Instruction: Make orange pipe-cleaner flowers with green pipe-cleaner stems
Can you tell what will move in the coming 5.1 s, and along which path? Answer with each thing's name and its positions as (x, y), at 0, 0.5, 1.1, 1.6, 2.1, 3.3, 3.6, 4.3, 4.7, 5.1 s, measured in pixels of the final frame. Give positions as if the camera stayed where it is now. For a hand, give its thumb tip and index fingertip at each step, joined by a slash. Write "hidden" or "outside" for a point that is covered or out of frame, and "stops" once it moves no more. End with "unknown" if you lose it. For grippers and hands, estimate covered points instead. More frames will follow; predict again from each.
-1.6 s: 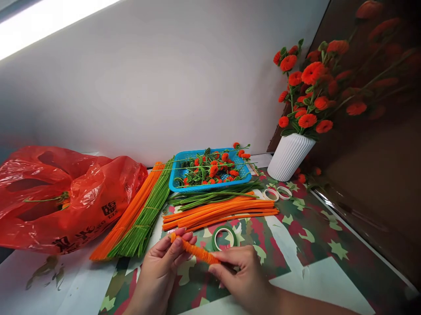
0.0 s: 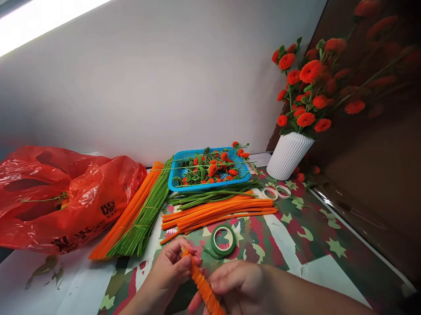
coiled orange pipe cleaner: (204, 287) (204, 281) (205, 273) (205, 256) (204, 272) (198, 242) (201, 241) (199, 240) (188, 245) (186, 247)
left hand: (194, 260)/(189, 257) (202, 257)/(194, 260) (205, 270)/(210, 259) (209, 257)/(213, 263) (194, 249)/(198, 239) (197, 237)/(191, 237) (196, 241)/(196, 232) (193, 233)/(193, 231) (219, 272)/(215, 253) (219, 278)/(215, 263)
right hand: (212, 297)/outside (207, 311)/(212, 302) (211, 291)/(199, 292) (204, 270)/(201, 276) (209, 282)/(200, 289) (207, 257)/(204, 255) (210, 254)/(205, 243) (219, 254)/(220, 257) (216, 254)/(220, 260) (213, 259)/(218, 265)

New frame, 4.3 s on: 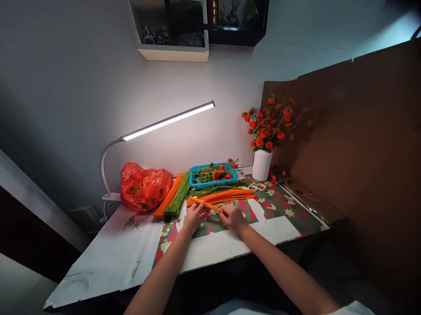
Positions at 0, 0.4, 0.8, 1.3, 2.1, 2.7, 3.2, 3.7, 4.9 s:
coiled orange pipe cleaner: (209, 206) (203, 206) (202, 207) (200, 208) (191, 204) (188, 206) (188, 204) (187, 202) (186, 197)
thin winding rod: hidden hidden hidden (215, 213) (212, 209) (217, 207) (223, 203) hidden hidden
left hand: (205, 200)/(205, 203) (218, 214)/(217, 211) (219, 217)/(217, 215) (214, 213)/(213, 211) (204, 203)/(206, 202) (205, 207)/(203, 208) (203, 202)/(205, 201) (203, 202)/(203, 206) (201, 199)/(202, 197)
right hand: (219, 212)/(220, 216) (218, 213)/(220, 219) (216, 216)/(219, 222) (217, 214)/(224, 221) (222, 213)/(229, 221) (230, 207)/(237, 213) (239, 199)/(244, 206) (242, 200)/(241, 200) (211, 191)/(213, 187)

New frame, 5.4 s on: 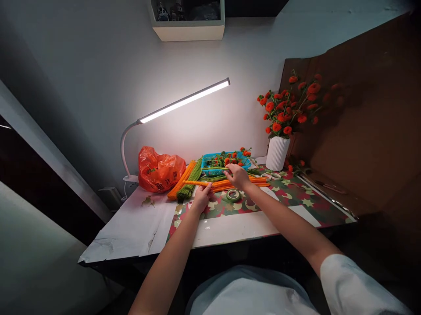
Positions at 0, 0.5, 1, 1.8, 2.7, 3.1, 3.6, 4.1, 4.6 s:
coiled orange pipe cleaner: (198, 183) (199, 183) (200, 184) (206, 186) (207, 184) (199, 183) stops
green pipe cleaner stem: (216, 169) (212, 191) (219, 191) (224, 193) (225, 192) (222, 189) stops
right hand: (227, 173)/(225, 172) (214, 194)/(214, 193) (226, 193)/(226, 198) (224, 195)/(224, 197) (226, 192)/(224, 194) stops

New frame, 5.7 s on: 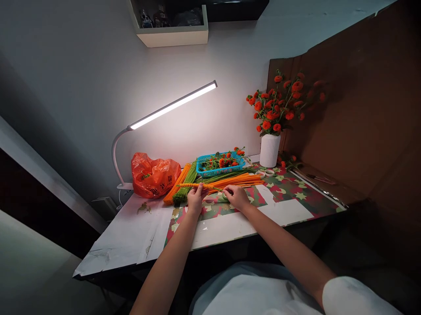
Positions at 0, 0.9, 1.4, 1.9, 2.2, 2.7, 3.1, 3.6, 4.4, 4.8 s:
coiled orange pipe cleaner: (195, 185) (193, 184) (193, 184) (197, 185) (200, 185) (207, 186) (197, 187) (206, 188) stops
green pipe cleaner stem: (218, 190) (218, 190) (218, 190) (219, 191) (220, 191) (221, 192) (215, 188) (209, 189) (211, 187) (212, 187)
left hand: (203, 181)/(204, 185) (206, 183)/(206, 186) (205, 183)/(206, 186) (208, 184)/(207, 187) (211, 185)/(210, 188) (215, 187)/(214, 189) (198, 182)/(192, 182) (203, 185)/(198, 179) (199, 184)/(198, 186) (203, 183)/(200, 185)
right hand: (224, 191)/(223, 194) (225, 192)/(223, 195) (224, 191)/(223, 195) (224, 192)/(223, 195) (224, 192)/(223, 195) (222, 193)/(222, 196) (225, 189)/(225, 189) (229, 184)/(229, 182) (226, 187)/(227, 185) (225, 186)/(225, 185)

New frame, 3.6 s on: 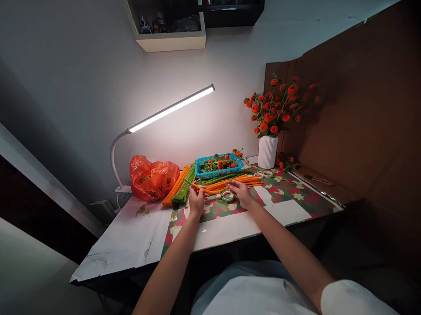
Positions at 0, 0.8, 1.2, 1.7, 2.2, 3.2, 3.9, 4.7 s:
coiled orange pipe cleaner: (205, 190) (206, 188) (208, 189) (221, 197) (225, 202) (222, 200) stops
green pipe cleaner stem: (208, 191) (210, 188) (211, 189) (221, 193) (223, 191) (222, 187) (222, 189) (221, 191)
left hand: (202, 186)/(197, 181) (198, 186)/(196, 188) (202, 185)/(199, 187) (216, 197)/(216, 196) (218, 202)/(220, 205) (214, 191)/(216, 189) (214, 192)/(217, 190) (217, 193)/(216, 187)

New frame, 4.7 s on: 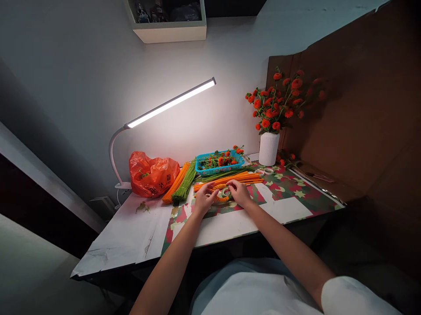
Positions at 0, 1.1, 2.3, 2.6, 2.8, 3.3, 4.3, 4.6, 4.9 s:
coiled orange pipe cleaner: (222, 200) (223, 195) (220, 190) (220, 195) (221, 193) (222, 193) (220, 192) (223, 191) (224, 192)

